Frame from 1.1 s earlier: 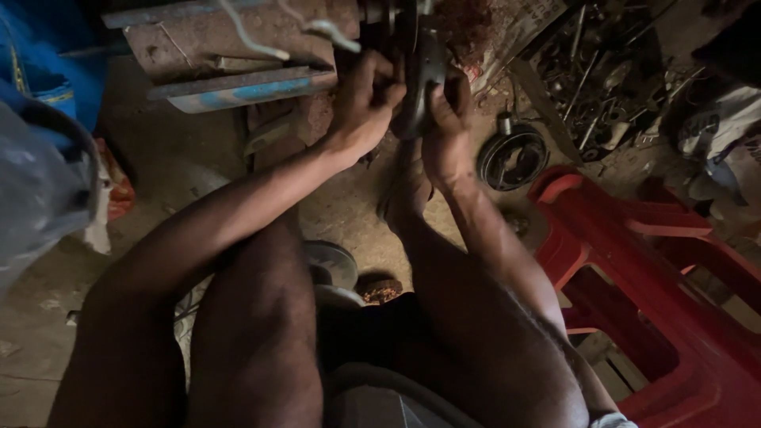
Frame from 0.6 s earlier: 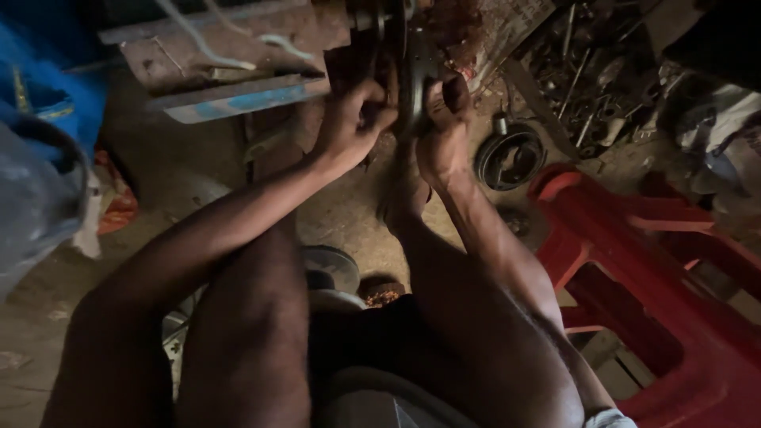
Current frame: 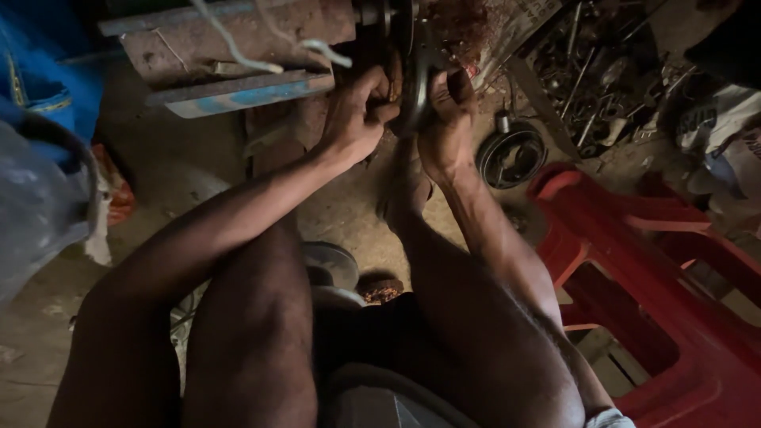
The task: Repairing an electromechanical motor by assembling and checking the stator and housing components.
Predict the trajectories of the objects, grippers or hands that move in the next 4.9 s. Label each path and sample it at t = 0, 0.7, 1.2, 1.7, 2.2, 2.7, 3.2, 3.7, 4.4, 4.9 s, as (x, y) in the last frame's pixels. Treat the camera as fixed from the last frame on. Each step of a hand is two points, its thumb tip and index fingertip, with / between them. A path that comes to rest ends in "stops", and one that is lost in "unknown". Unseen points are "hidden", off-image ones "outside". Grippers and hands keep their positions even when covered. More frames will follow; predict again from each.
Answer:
round dark metal motor housing with stator: (415, 83) (417, 75) (420, 83) (415, 83) (409, 79) (420, 83) (447, 98) (425, 98) (409, 93) (410, 89)
left hand: (392, 108)/(384, 96) (397, 103)/(391, 90) (394, 111)/(385, 101) (395, 93)/(384, 86) (394, 120)/(380, 103) (399, 129)/(378, 117) (419, 154)/(397, 136) (414, 126)/(402, 126) (392, 105)/(381, 89) (392, 107)/(382, 95)
right hand: (443, 73)/(432, 64) (447, 60)/(433, 51) (433, 79)/(416, 58) (431, 86)/(421, 72) (433, 72)/(418, 74) (435, 98)/(422, 85) (464, 132)/(468, 112) (439, 112)/(431, 82) (430, 68)/(416, 63) (433, 64)/(420, 55)

